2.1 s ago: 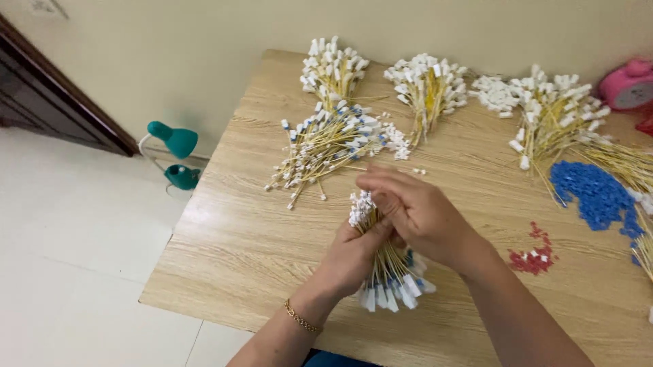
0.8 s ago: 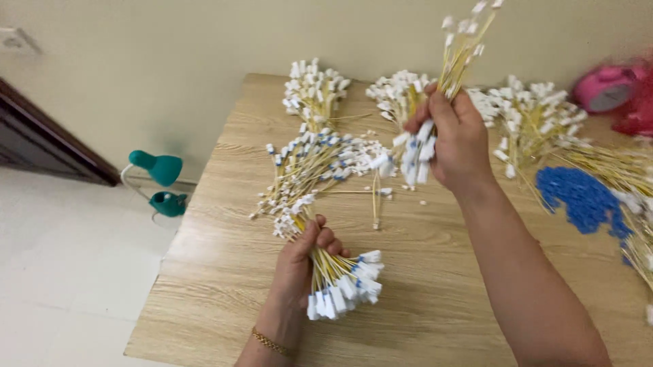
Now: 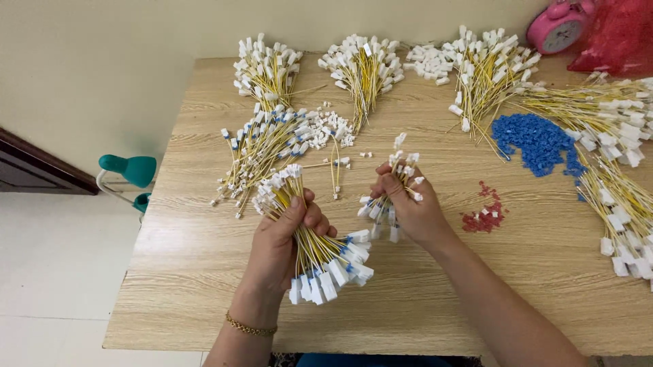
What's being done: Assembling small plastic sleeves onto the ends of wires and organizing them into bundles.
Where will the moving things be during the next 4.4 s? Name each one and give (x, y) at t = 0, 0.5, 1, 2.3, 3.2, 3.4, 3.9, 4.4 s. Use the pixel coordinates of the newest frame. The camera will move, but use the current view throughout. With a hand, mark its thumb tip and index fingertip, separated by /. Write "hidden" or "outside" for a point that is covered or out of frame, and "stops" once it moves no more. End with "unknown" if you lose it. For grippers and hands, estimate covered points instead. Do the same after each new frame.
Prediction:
large bundle of yellow wires with white connectors: (308, 236) (301, 190) (338, 198) (236, 256) (233, 255) (232, 256) (234, 260) (239, 261)
small bunch of yellow wires with white connectors: (394, 190) (379, 194) (377, 185) hidden hidden hidden hidden hidden
small bunch of yellow wires with white connectors: hidden hidden hidden (278, 150) (278, 150) (278, 157) (283, 140) (340, 68)
left hand: (294, 196)/(313, 198) (324, 156)/(335, 160) (346, 178)/(356, 178) (207, 221)/(226, 220) (208, 223)/(227, 220) (208, 224)/(227, 222) (213, 225)/(231, 224) (214, 226)/(232, 224)
right hand: (388, 178)/(380, 174) (366, 192)/(359, 184) (370, 165)/(353, 163) (334, 187)/(327, 183) (276, 157)/(264, 152) (268, 171)/(243, 144) (267, 124)/(263, 122) (318, 33)/(311, 45)

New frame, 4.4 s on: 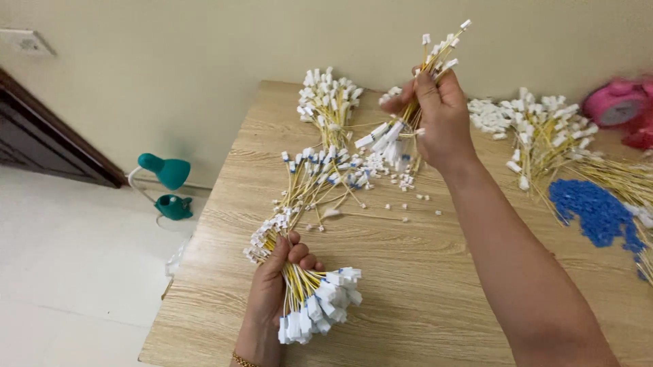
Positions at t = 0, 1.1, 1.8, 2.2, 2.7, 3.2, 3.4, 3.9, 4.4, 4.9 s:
large bundle of yellow wires with white connectors: (297, 277) (412, 255) (449, 295) (427, 255) (426, 253) (425, 256) (406, 276) (396, 266) (427, 237) (440, 282)
small bunch of yellow wires with white connectors: (416, 104) (449, 205) (481, 180) (470, 182) (428, 206) (447, 204) (467, 196) (444, 222) (440, 219) (459, 249)
left hand: (278, 238)/(295, 239) (418, 212)/(434, 219) (471, 264)/(475, 264) (431, 213)/(438, 221) (424, 211)/(435, 209) (427, 217)/(441, 215) (410, 231)/(424, 229) (405, 225)/(413, 225) (456, 221)/(451, 220) (470, 270)/(464, 229)
right hand: (426, 75)/(414, 83) (475, 196)/(457, 194) (534, 146)/(518, 148) (497, 156)/(481, 162) (456, 211)/(428, 198) (462, 192)/(432, 201) (483, 193)/(469, 186) (459, 213)/(451, 200) (457, 208)/(446, 215) (462, 250)/(452, 214)

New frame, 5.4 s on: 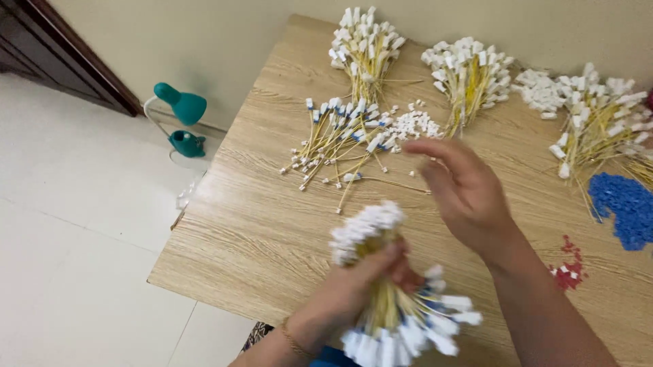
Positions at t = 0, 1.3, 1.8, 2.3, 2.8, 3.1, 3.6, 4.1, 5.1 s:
large bundle of yellow wires with white connectors: (388, 291) (283, 259) (285, 259) (207, 290) (222, 287) (231, 274) (231, 269) (233, 273) (330, 298)
small bunch of yellow wires with white connectors: (335, 141) (335, 141) (335, 141) (335, 141) (335, 141) (335, 141) (317, 138) (327, 139) (550, 188)
pair of yellow wires with white connectors: hidden (382, 182) (355, 222) (305, 246) (295, 233) hidden hidden hidden hidden
left hand: (398, 248)/(409, 252) (267, 214)/(282, 212) (267, 214)/(284, 213) (151, 281)/(172, 279) (184, 262)/(204, 261) (200, 244)/(220, 243) (208, 236)/(228, 233) (211, 243)/(231, 238) (309, 248)/(332, 253)
right hand: (424, 168)/(408, 150) (405, 200)/(414, 201) (367, 224)/(356, 215) (322, 237)/(308, 242) (313, 221)/(319, 221) (377, 140)/(357, 132) (330, 133)/(305, 128) (325, 145)/(324, 141) (531, 175)/(525, 171)

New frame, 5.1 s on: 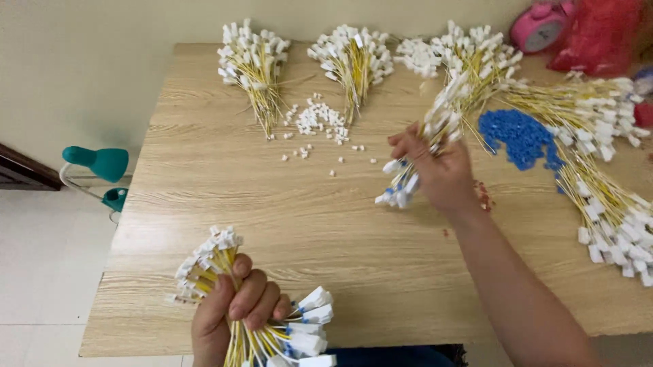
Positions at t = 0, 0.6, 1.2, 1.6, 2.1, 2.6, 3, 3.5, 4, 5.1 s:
large bundle of yellow wires with white connectors: (248, 316) (258, 262) (352, 170) (329, 164) (314, 167) (341, 170) (365, 167) (348, 146) (380, 177) (395, 317)
small bunch of yellow wires with white connectors: (426, 145) (438, 180) (397, 175) (430, 172) (440, 183) (431, 188) (442, 186) (422, 168) (468, 159) hidden
left hand: (215, 273)/(240, 270) (277, 224)/(281, 212) (391, 140)/(380, 154) (372, 133)/(356, 152) (356, 131)/(337, 158) (385, 141)/(374, 155) (412, 144)/(398, 152) (396, 115)/(384, 129) (411, 172)/(414, 133) (412, 299)/(431, 298)
right hand: (414, 137)/(410, 135) (409, 151)/(399, 148) (387, 178)/(378, 162) (384, 173)/(378, 156) (397, 169)/(398, 149) (386, 167)/(389, 134) (379, 168)/(387, 125) (378, 170)/(380, 147) (402, 127)/(404, 113) (418, 257)/(368, 262)

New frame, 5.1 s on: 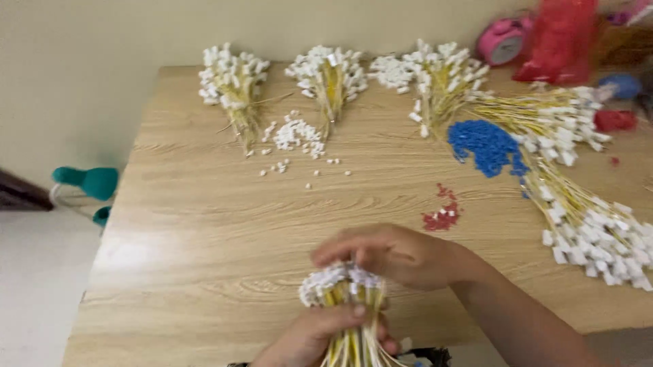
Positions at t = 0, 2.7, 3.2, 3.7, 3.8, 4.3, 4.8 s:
large bundle of yellow wires with white connectors: (352, 324) hidden hidden (323, 233) (330, 230) (325, 228) (321, 233)
thin rubber band: hidden hidden hidden (526, 27) (496, 40) (352, 182) (372, 180)
right hand: (356, 264)/(319, 270) (602, 62)/(605, 54) (501, 86)/(516, 82) (530, 37)/(533, 43) (507, 29)/(504, 38) (361, 171)/(358, 182) (411, 139)/(387, 147)

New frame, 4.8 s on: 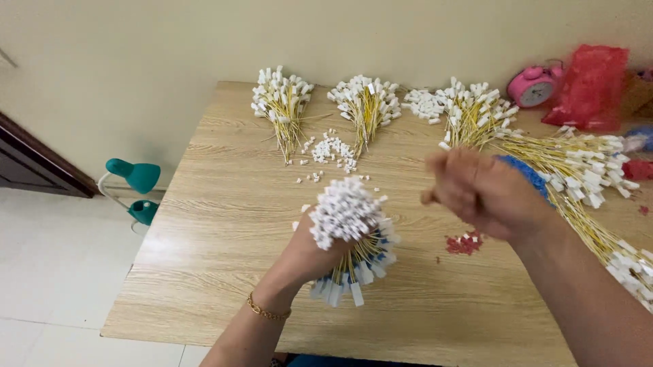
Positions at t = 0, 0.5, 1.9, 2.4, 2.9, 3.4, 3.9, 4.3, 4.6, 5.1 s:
large bundle of yellow wires with white connectors: (349, 243) (323, 198) (333, 210) (315, 201) (322, 198) (322, 190) (316, 190) (309, 204) (331, 203) (332, 221)
thin rubber band: (403, 199) (326, 218) (363, 187) (353, 192) (344, 192) (323, 166) (347, 193) (336, 202) (344, 188) hidden
left hand: (366, 225)/(370, 209) (342, 193)/(339, 185) (348, 193)/(348, 174) (341, 189)/(336, 179) (331, 175)/(335, 170) (328, 167)/(331, 168) (352, 200)/(352, 175) (334, 203)/(333, 185) (345, 210)/(338, 171) (334, 224)/(325, 204)
right hand: (446, 164)/(421, 170) (349, 289)/(309, 251) (468, 144)/(404, 139) (341, 235)/(335, 179) (352, 216)/(347, 224) (396, 185)/(366, 167) (375, 181)/(347, 156) (324, 228)/(331, 176) (340, 200)/(338, 178) (322, 211)/(316, 187)

